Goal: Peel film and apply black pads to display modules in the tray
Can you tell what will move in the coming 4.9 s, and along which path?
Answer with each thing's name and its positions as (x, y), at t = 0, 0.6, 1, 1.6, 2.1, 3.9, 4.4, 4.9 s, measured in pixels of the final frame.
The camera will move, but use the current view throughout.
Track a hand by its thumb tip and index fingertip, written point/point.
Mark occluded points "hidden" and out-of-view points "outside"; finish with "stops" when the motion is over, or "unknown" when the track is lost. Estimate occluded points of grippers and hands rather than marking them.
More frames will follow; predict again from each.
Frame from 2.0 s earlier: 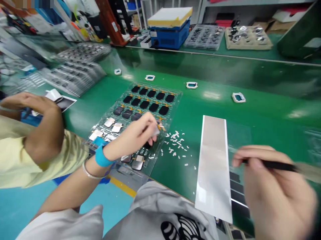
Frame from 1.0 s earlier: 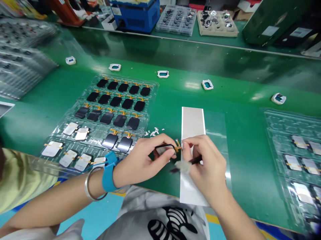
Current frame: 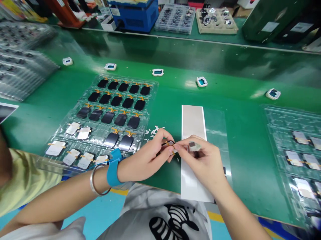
black tweezers with tape wrap: (195, 151) (225, 162) (228, 161) (241, 169) (239, 172) hidden hidden (249, 157)
display module with orange flex cable: (168, 146) (189, 155) (189, 153) (188, 152) (186, 151) (160, 151) (84, 135) hidden
display module with orange flex cable: (111, 139) (111, 139) (111, 139) (111, 139) (111, 139) (111, 139) (111, 139) (126, 133)
left hand: (174, 146)/(172, 147) (190, 157)/(190, 158) (189, 153)/(189, 157) (186, 143)/(187, 148) (184, 144)/(187, 147) (175, 151)/(168, 147) (100, 129)/(96, 126) (126, 128)/(125, 133)
right hand: (179, 146)/(177, 149) (205, 159)/(207, 158) (208, 156)/(212, 157) (226, 159)/(234, 163) (218, 159)/(230, 164) unknown

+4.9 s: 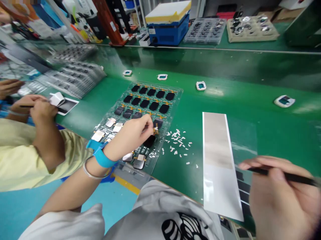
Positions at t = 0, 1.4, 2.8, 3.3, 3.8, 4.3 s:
black tweezers with tape wrap: (288, 177) (218, 176) (217, 159) (233, 158) (232, 161) (229, 169)
display module with orange flex cable: (152, 132) (189, 150) (188, 145) (194, 151) stops
left hand: (153, 127)/(152, 132) (200, 153)/(200, 154) (193, 139)/(190, 144) (198, 151)/(195, 152) (199, 155)/(197, 156) (201, 154)/(199, 154)
right hand: (269, 169)/(264, 165) (206, 159)/(202, 153) (205, 153)/(205, 156) (210, 150)/(203, 155) (204, 155)/(201, 160) (201, 154)/(201, 159)

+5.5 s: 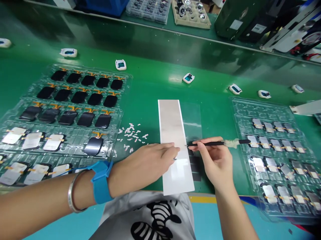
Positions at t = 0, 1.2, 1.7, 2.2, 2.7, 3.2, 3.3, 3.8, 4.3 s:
black tweezers with tape wrap: (217, 143) (212, 161) (214, 164) (202, 164) (211, 160) (175, 170) (171, 169) (167, 162) (176, 134)
display module with orange flex cable: (173, 156) (162, 149) (145, 151) (57, 143) (65, 142) (72, 141) stops
display module with orange flex cable: (93, 146) (93, 146) (93, 146) (93, 146) (89, 144) (145, 147) (145, 149) (143, 146) (140, 143)
left hand: (170, 159)/(176, 154) (163, 142)/(168, 144) (159, 152)/(152, 148) (80, 134)/(76, 132) (85, 135)/(84, 142) (155, 147)/(156, 149) (156, 147)/(158, 147) (153, 144)/(155, 146) (146, 141)/(146, 143)
right hand: (198, 142)/(198, 143) (195, 152)/(203, 154) (200, 154)/(210, 155) (191, 156)/(202, 154) (196, 153)/(205, 152) (163, 152)/(159, 148) (164, 152)/(158, 145) (164, 143)/(159, 143) (150, 139)/(153, 147)

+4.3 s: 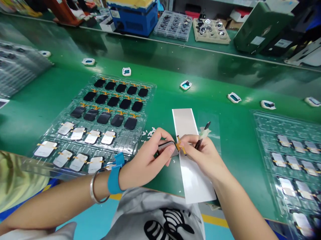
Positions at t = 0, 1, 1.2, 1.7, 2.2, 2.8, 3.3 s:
black tweezers with tape wrap: (200, 142) (196, 148) (237, 144) (231, 154) (253, 172) (243, 179) (242, 178)
display module with orange flex cable: (167, 147) (171, 147) (179, 156) (190, 155) (189, 150) stops
left hand: (174, 145)/(172, 147) (176, 145)/(174, 148) (182, 155)/(184, 159) (193, 159)/(194, 158) (192, 144)/(190, 147) (190, 147)/(190, 150) (189, 147)/(190, 149)
right hand: (176, 143)/(176, 151) (183, 143)/(180, 149) (224, 141)/(207, 147) (210, 154)/(212, 153) (228, 162)/(234, 163) (217, 165)/(228, 168) (213, 163)/(227, 166)

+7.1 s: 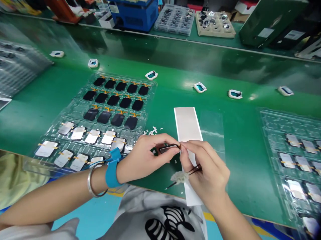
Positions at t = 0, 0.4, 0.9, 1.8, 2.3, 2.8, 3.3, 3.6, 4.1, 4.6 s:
black tweezers with tape wrap: (191, 173) (206, 152) (206, 152) (205, 159) (207, 157) (247, 150) (228, 152) (228, 153) (240, 176) (237, 175)
display module with orange flex cable: (168, 149) (168, 149) (168, 148) (169, 149) (169, 149) (183, 163) (188, 155) stops
left hand: (177, 149)/(179, 150) (175, 147)/(174, 149) (176, 147)/(174, 148) (175, 145)/(173, 149) (178, 149)/(174, 148) (184, 163)/(186, 162) (188, 159)/(188, 158) (188, 159)/(187, 159) (189, 143)/(189, 148) (186, 145)/(190, 150)
right hand: (184, 150)/(181, 145) (181, 146)/(179, 147) (179, 146)/(177, 151) (176, 148)/(177, 152) (175, 149)/(177, 151) (229, 146)/(214, 153) (208, 153)/(208, 153) (211, 152)/(211, 154) (223, 164)/(227, 166) (217, 163)/(224, 164)

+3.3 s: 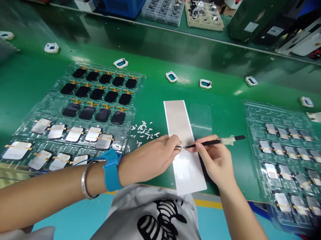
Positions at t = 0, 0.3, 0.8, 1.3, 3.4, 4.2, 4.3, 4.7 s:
black tweezers with tape wrap: (215, 142) (215, 143) (224, 162) (222, 162) hidden (176, 162) (175, 163) (186, 137)
display module with orange flex cable: (177, 147) (177, 148) (176, 145) (175, 145) (56, 103) stops
display module with orange flex cable: (71, 109) (71, 109) (71, 109) (71, 109) (138, 117) (156, 138) (156, 139) (154, 140)
left hand: (178, 151)/(178, 151) (178, 151)/(177, 151) (176, 135)/(177, 140) (174, 137)/(178, 142) (141, 110)/(143, 116) (167, 138)/(167, 139) (166, 138)/(167, 140) (161, 136)/(161, 140)
right hand: (197, 144)/(197, 144) (199, 143)/(199, 145) (209, 153)/(213, 154) (204, 152)/(210, 153) unknown

